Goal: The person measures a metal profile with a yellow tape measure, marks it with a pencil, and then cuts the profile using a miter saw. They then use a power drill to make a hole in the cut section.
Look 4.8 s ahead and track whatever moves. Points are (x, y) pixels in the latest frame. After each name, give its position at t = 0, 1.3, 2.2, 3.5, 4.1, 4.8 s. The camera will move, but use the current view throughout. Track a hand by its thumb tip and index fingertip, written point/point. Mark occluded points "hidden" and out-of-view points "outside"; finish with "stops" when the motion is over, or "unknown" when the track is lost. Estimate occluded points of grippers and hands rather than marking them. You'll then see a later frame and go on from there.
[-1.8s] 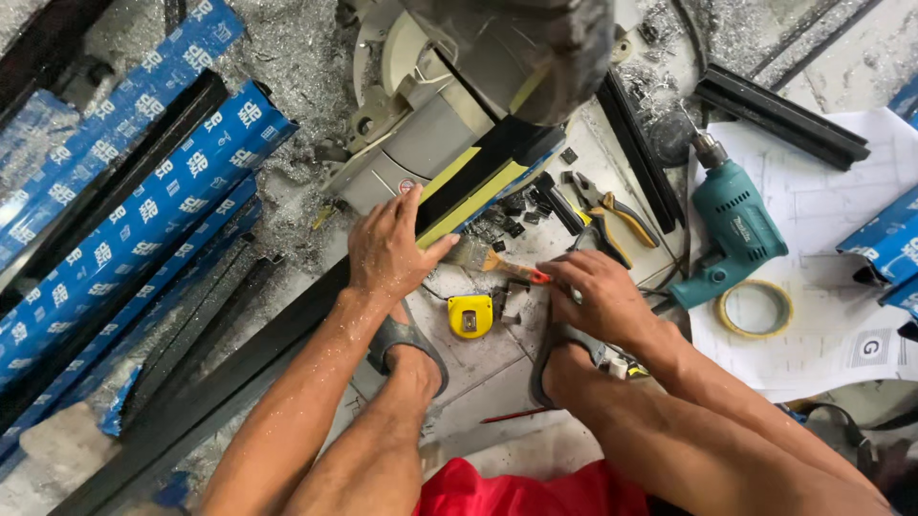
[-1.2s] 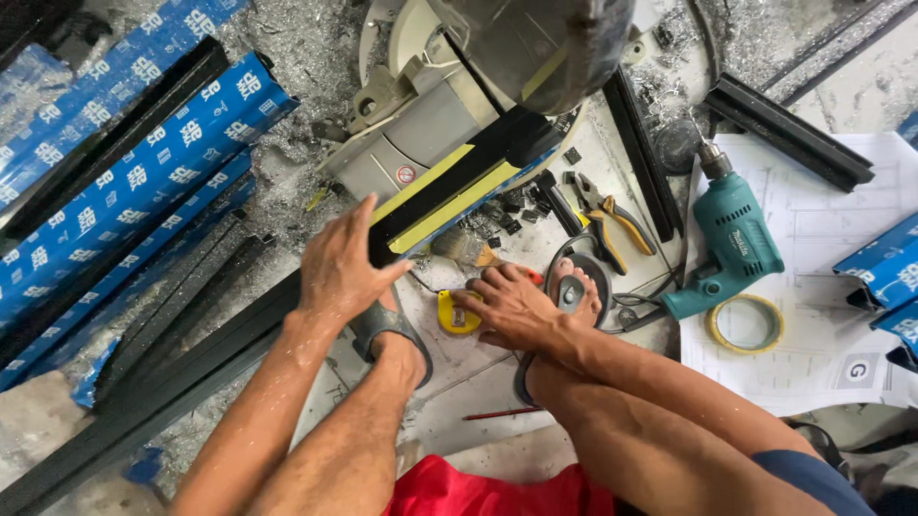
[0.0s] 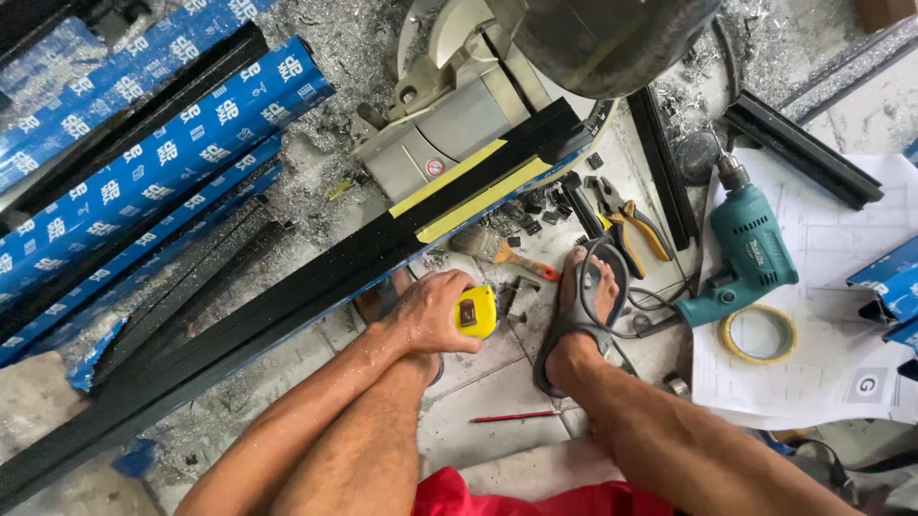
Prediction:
yellow tape measure: (476, 311) (452, 318) (498, 290) (407, 298) stops
red pencil: (514, 417) (562, 440) (539, 232) (645, 114) (658, 130) (622, 109)
left hand: (476, 343)/(469, 294) (460, 342)/(466, 297) (513, 333)/(517, 233) (413, 243)/(410, 221) stops
right hand: (624, 438)/(614, 439) (598, 452)/(581, 435) (527, 295)/(519, 263) (639, 133)/(649, 76) (579, 125)/(556, 111) (557, 144)/(547, 136)

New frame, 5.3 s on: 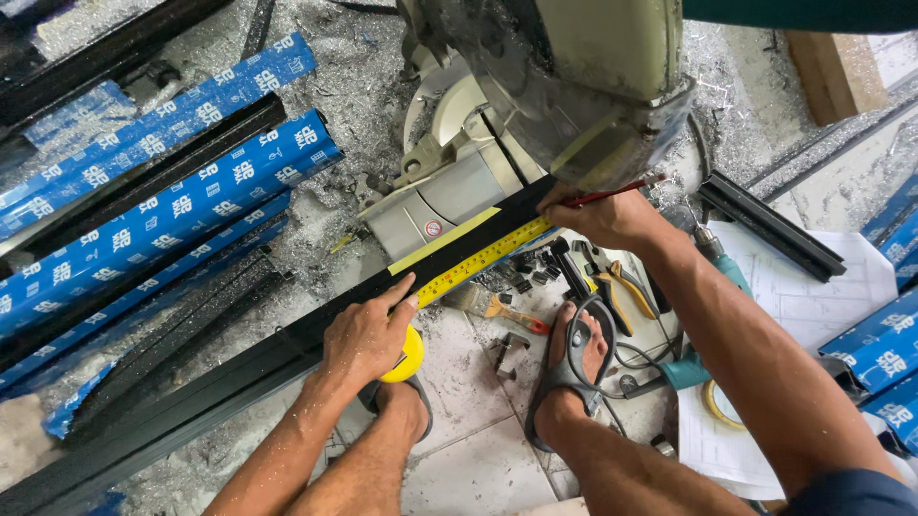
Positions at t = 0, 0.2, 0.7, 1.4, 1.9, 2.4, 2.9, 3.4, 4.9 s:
yellow tape measure: (404, 355) (404, 355) (404, 354) (406, 354) (405, 353) (405, 354) (415, 383) (451, 379) hidden
red pencil: (605, 193) (604, 193) (604, 193) (606, 196) (605, 197) (605, 195) (558, 375) (499, 403) hidden
long black metal profile with blue film and yellow strips: (291, 353) (291, 353) (291, 353) (291, 353) (291, 353) (291, 353) (291, 353) (291, 353) (349, 245)
left hand: (411, 297)/(407, 279) (411, 297)/(409, 279) (411, 297)/(407, 280) (411, 297)/(409, 280) (409, 296)/(407, 279) (412, 297)/(410, 280) (436, 331)/(443, 298) (471, 347)/(462, 320) (408, 255)/(353, 218)
right hand: (548, 216)/(542, 210) (547, 218)/(541, 211) (547, 217)/(544, 213) (549, 218)/(543, 211) (550, 218)/(542, 214) (551, 223)/(546, 220) (515, 355)/(511, 350) (509, 379)/(499, 379) unknown

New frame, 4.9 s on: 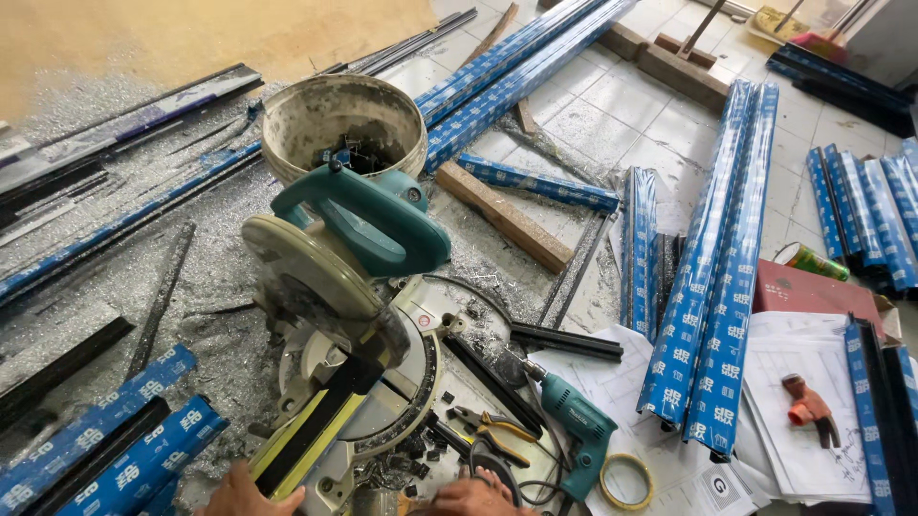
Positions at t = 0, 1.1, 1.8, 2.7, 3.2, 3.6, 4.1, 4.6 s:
long black metal profile with blue film and yellow strips: (247, 494) outside outside outside outside stops
miter saw with teal handle: (333, 287) (333, 302) (328, 316) (333, 315) (343, 320) (350, 319) stops
left hand: (310, 484)/(249, 473) (310, 482)/(249, 466) (314, 474)/(246, 439) (316, 472)/(238, 453) (320, 467)/(250, 440) stops

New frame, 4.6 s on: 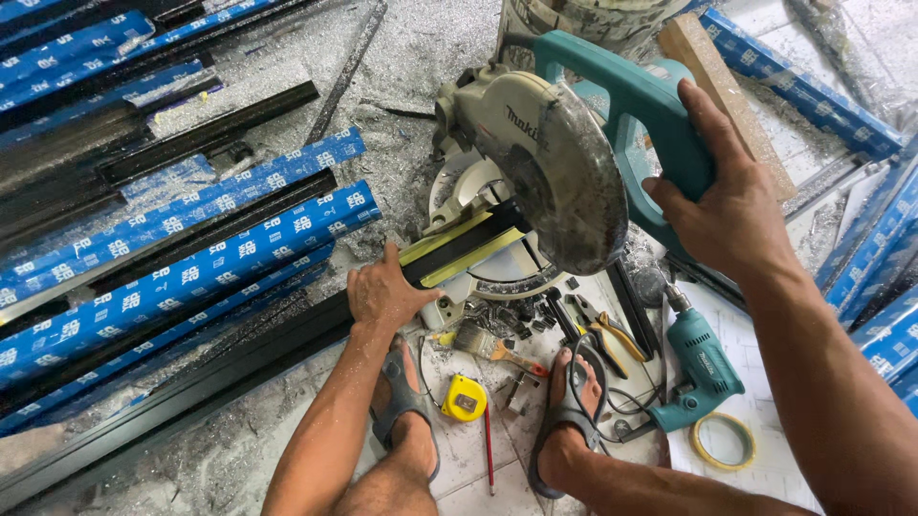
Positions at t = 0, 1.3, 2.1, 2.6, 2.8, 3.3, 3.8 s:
right hand: (650, 186)/(688, 82) (650, 188)/(690, 85) (649, 192)/(691, 90) (649, 196)/(689, 96) (648, 196)/(689, 99) (649, 199)/(690, 102) (648, 205)/(688, 112)

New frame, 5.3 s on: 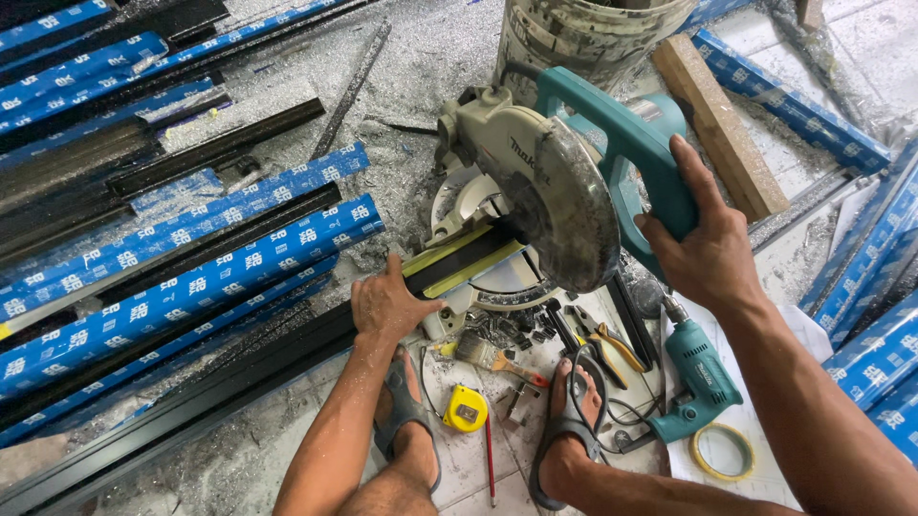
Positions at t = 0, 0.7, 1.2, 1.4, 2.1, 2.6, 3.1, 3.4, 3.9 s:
left hand: (447, 304)/(394, 253) (446, 303)/(393, 253) (443, 303)/(384, 256) (437, 306)/(384, 266) (430, 311)/(388, 268) stops
right hand: (644, 222)/(678, 138) (643, 220)/(677, 134) (645, 196)/(676, 91) (645, 194)/(678, 92) (644, 199)/(678, 100) (645, 203)/(680, 106) (644, 206)/(678, 111) (644, 212)/(679, 121) (643, 221)/(678, 133)

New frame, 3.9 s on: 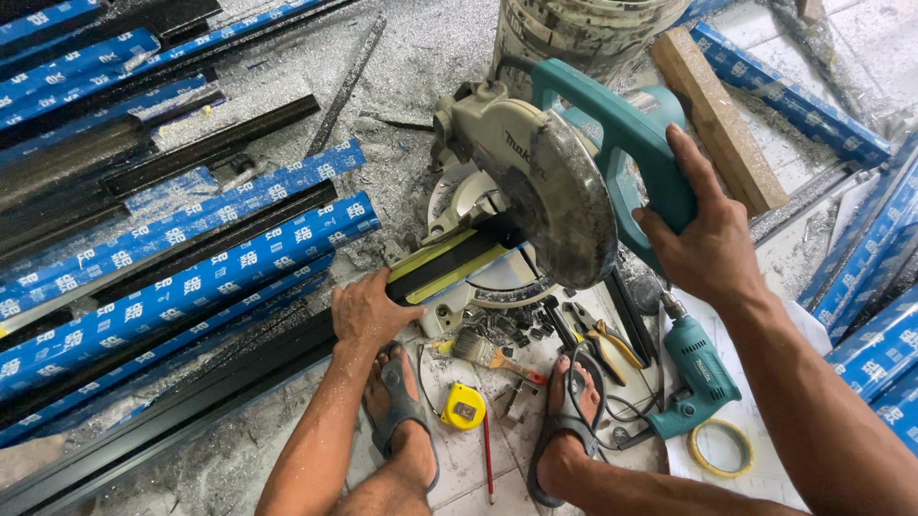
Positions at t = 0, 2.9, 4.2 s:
long black metal profile with blue film and yellow strips: (285, 355) (309, 382) (331, 395)
miter saw with teal handle: (536, 189) (535, 147) (534, 137)
left hand: (427, 311)/(385, 267) (432, 346)/(411, 300) (439, 356)/(415, 324)
right hand: (640, 217)/(675, 128) (703, 90)/(734, 46) (617, 342)/(615, 357)

